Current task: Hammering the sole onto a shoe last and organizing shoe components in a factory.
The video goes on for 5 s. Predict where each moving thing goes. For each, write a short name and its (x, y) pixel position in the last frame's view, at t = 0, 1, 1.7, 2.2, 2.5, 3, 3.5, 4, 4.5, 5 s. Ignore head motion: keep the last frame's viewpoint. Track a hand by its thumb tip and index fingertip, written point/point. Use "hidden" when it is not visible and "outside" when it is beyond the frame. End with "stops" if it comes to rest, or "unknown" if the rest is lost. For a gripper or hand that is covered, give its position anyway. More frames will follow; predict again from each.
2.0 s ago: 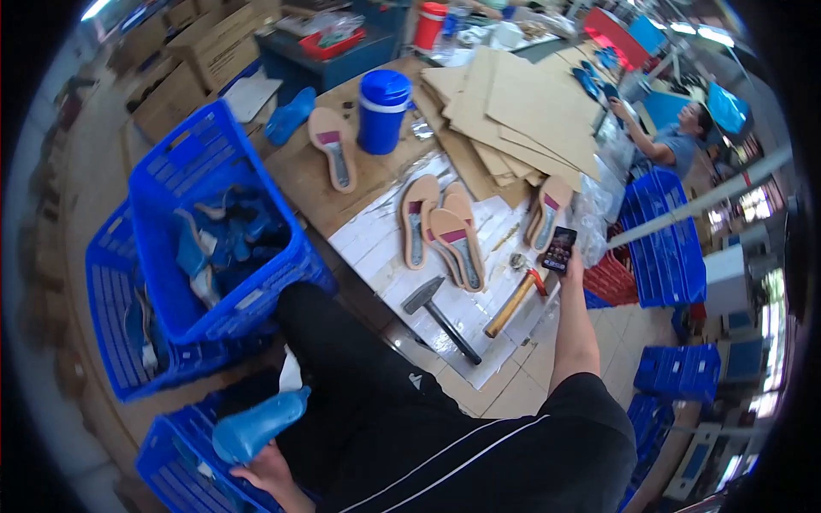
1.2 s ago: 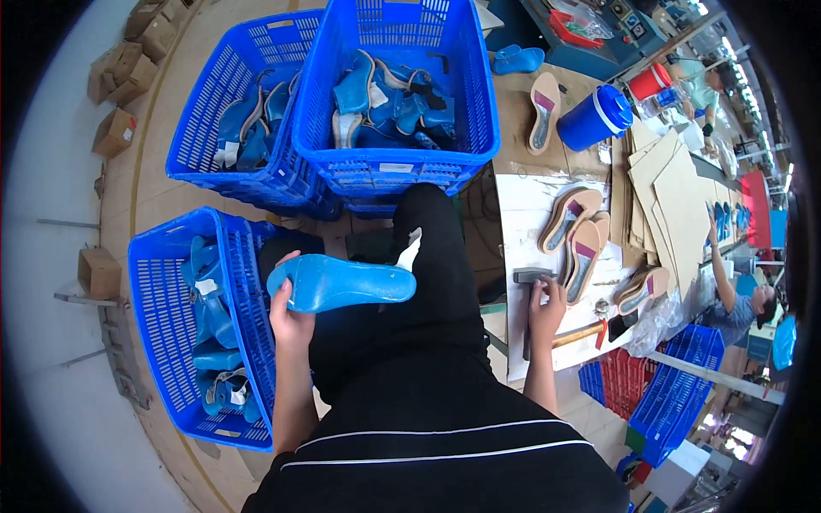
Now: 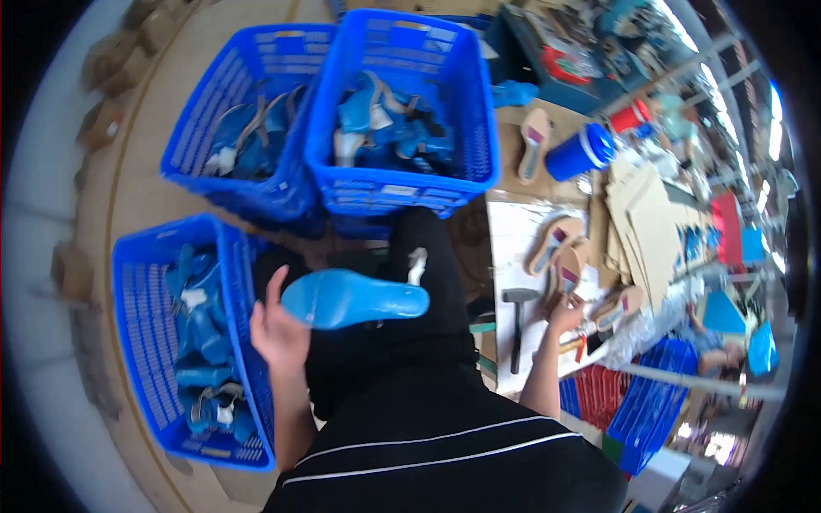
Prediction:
blue shoe last: (349, 299) (344, 311) (352, 324) (359, 338) (367, 330) stops
tan-edged insole: (553, 244) (558, 243) (358, 315) (355, 317) (350, 317) (363, 318) stops
left hand: (256, 303)/(286, 267) (246, 293)/(275, 293) (236, 294)/(268, 285) (320, 340)/(300, 303) (325, 351)/(320, 296) (341, 367)/(355, 322) (335, 363)/(356, 330) stops
right hand: (565, 294)/(573, 297) (537, 261)/(553, 255) (413, 296)/(392, 292) (412, 323)/(405, 285) (412, 317)/(401, 280) (409, 323)/(398, 283) (423, 289)/(407, 277) (425, 294)/(410, 283) (425, 299)/(412, 286) (425, 294)/(407, 279)

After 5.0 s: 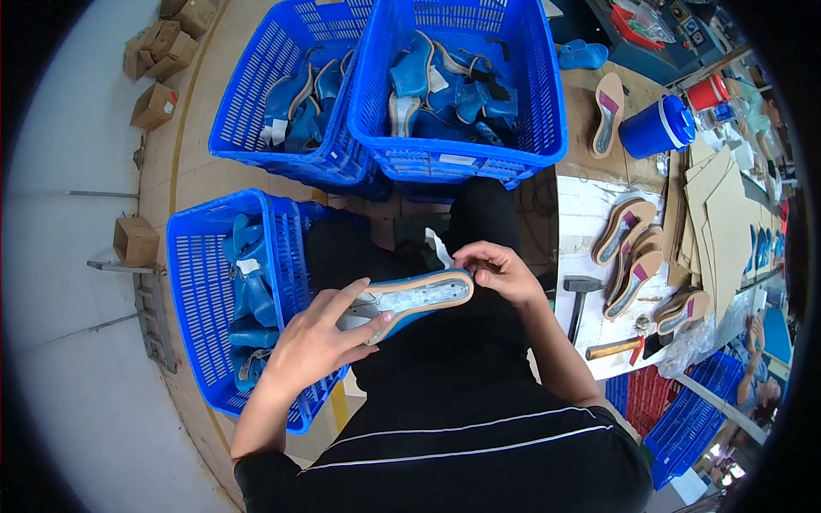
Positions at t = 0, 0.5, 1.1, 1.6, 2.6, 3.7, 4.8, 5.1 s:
blue shoe last: (405, 318) (407, 319) (411, 323) (423, 326) (427, 323) (416, 325) (422, 319) (422, 320)
tan-edged insole: (404, 300) (404, 300) (406, 304) (416, 310) (420, 305) (412, 302) (417, 297) (418, 299)
black hammer: (579, 301) (579, 301) (579, 301) (579, 301) (581, 303) (488, 293) (528, 287) (588, 325)
left hand: (370, 346)/(393, 320) (367, 348)/(393, 319) (370, 356)/(397, 326) (415, 361)/(406, 330) (399, 347)/(416, 323) (396, 343)/(399, 320) (395, 338)/(410, 312) (394, 339)/(410, 314)
right hand: (473, 281)/(456, 262) (474, 282)/(454, 252) (478, 295)/(456, 269) (460, 281)/(446, 265) (571, 315)/(593, 318) (495, 336)/(507, 322) (520, 334)/(533, 322) (540, 351)/(560, 339)

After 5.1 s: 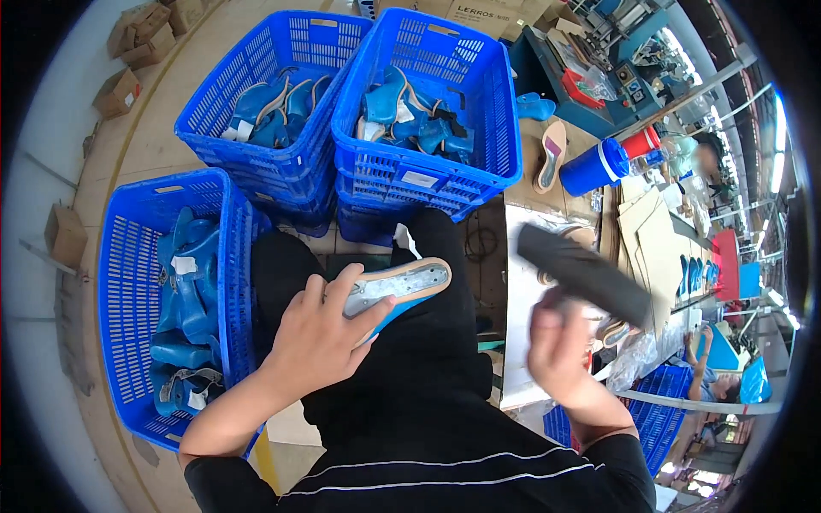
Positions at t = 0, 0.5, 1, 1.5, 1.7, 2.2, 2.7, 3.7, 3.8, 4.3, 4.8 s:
blue shoe last: (399, 310) (400, 310) (402, 309) (399, 308) (399, 309) (402, 309) (400, 310) (390, 312) (388, 311) (372, 316) (382, 307)
tan-edged insole: (395, 287) (396, 287) (397, 286) (394, 286) (389, 288) (392, 287) (394, 288) (367, 295) (364, 295) (364, 297) (370, 287)
black hammer: (575, 282) (562, 286) (564, 334) (653, 330) (475, 289) (480, 285) (486, 281) (532, 303) (531, 306) (519, 318) (522, 324)
left hand: (364, 337)/(389, 301) (364, 337)/(390, 302) (366, 335)/(389, 301) (366, 334)/(386, 298) (365, 337)/(390, 296) (363, 332)/(391, 295) (361, 336)/(393, 294) (309, 323)/(303, 272) (306, 322)/(300, 272) (315, 319)/(306, 285) (311, 336)/(313, 298)
right hand: (538, 313)/(553, 299) (521, 313)/(537, 291) (518, 339)/(513, 323) (591, 344)/(589, 312) (488, 325)/(496, 299) (493, 315)/(504, 303) (515, 315)/(525, 307) (520, 314)/(520, 328) (520, 315)/(521, 329) (512, 313)/(522, 305) (408, 304)/(406, 263)

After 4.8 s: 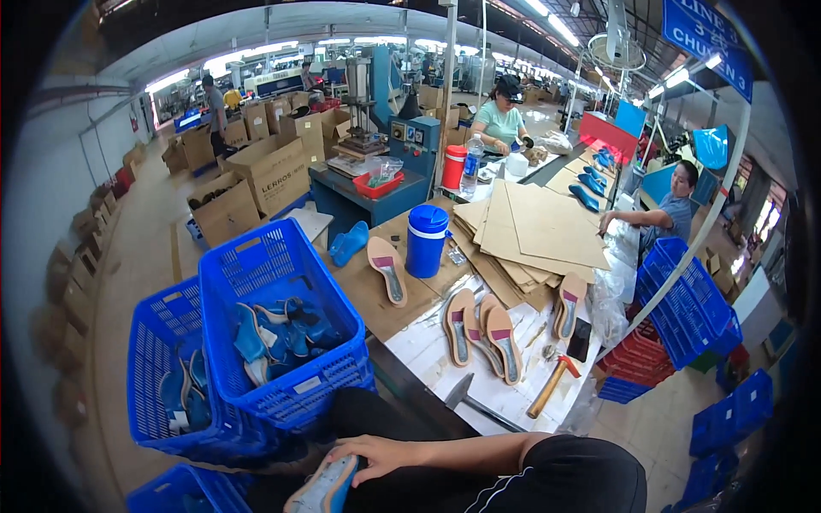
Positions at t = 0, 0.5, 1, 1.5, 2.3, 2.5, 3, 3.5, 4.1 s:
blue shoe last: (339, 494) (365, 479) (365, 464) (358, 466) (371, 459) stops
tan-edged insole: (319, 487) (350, 488) (356, 482) (356, 483) (376, 478) (375, 476) (380, 474) (385, 474) (375, 474)
left hand: outside outside/(401, 502) (427, 476)/(438, 456) (424, 467)/(429, 451) (429, 457)/(434, 431) (428, 460)/(434, 432) (428, 450)/(425, 425) (434, 443)/(425, 424) (430, 438)/(428, 418)
right hand: (353, 481)/(327, 457) (332, 457)/(318, 464) (320, 451)/(319, 473) (318, 455)/(323, 480) (320, 452)/(318, 473) (323, 453)/(325, 477) (323, 454)/(322, 479) (328, 456)/(325, 483) (326, 457)/(318, 480)

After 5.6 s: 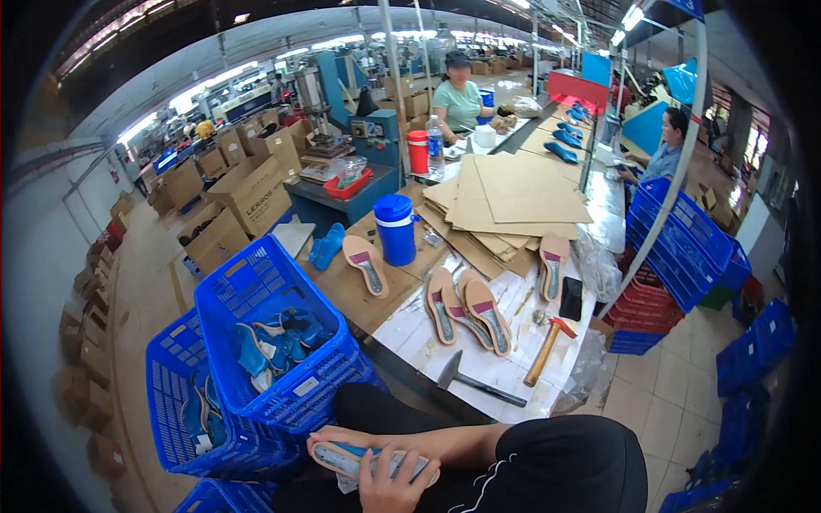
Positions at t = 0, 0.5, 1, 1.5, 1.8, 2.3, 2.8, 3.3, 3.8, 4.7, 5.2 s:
blue shoe last: (359, 450) (347, 470) (291, 479) (274, 466) (192, 422) (192, 422) hidden hidden hidden hidden hidden
tan-edged insole: (361, 464) (346, 491) (229, 456) (269, 483) (204, 438) hidden hidden hidden hidden hidden hidden
blue shoe last: hidden hidden hidden hidden hidden hidden outside outside outside outside (265, 453)
left hand: (432, 471)/(430, 461) outside/(415, 509) (225, 461)/(222, 448) (248, 500)/(215, 505) outside outside outside outside unknown

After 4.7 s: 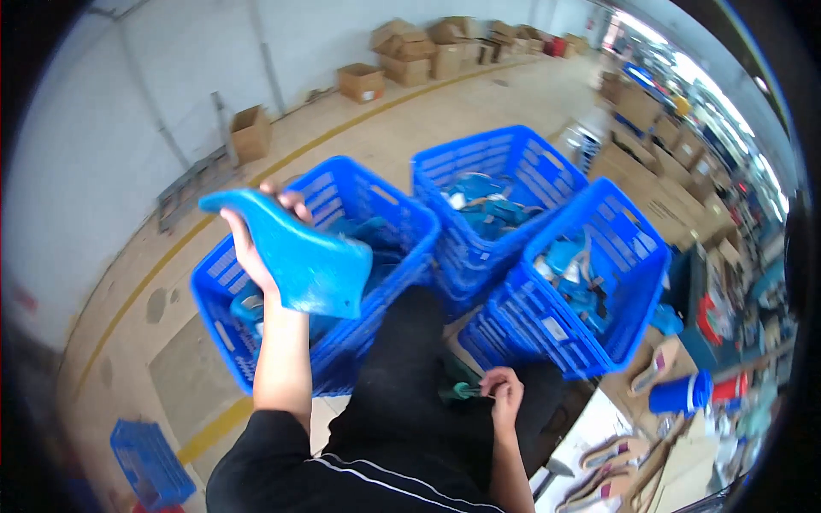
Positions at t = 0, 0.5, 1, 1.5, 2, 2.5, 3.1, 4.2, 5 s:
blue shoe last: (298, 254) (527, 321) (498, 348) (503, 354) (493, 359) (478, 361) (486, 362) (497, 363) (492, 368)
tan-edged insole: (600, 492) (600, 492) (600, 492) (600, 492) (600, 492) (602, 489) (614, 454) (477, 373) (484, 385)
left hand: (221, 215)/(264, 188) (486, 265)/(528, 267) (460, 321)/(512, 298) (471, 335)/(514, 301) (469, 336)/(500, 305) (453, 336)/(483, 308) (437, 314)/(470, 304) (449, 350)/(455, 325) (436, 389)/(481, 377)
right hand: (506, 384)/(493, 374) (548, 366)/(566, 335) (512, 397)/(534, 378) (505, 400)/(519, 379) (501, 408)/(510, 390) (581, 495)/(600, 497) (605, 464)/(606, 456) (505, 411)/(524, 383) (503, 416)/(524, 379)

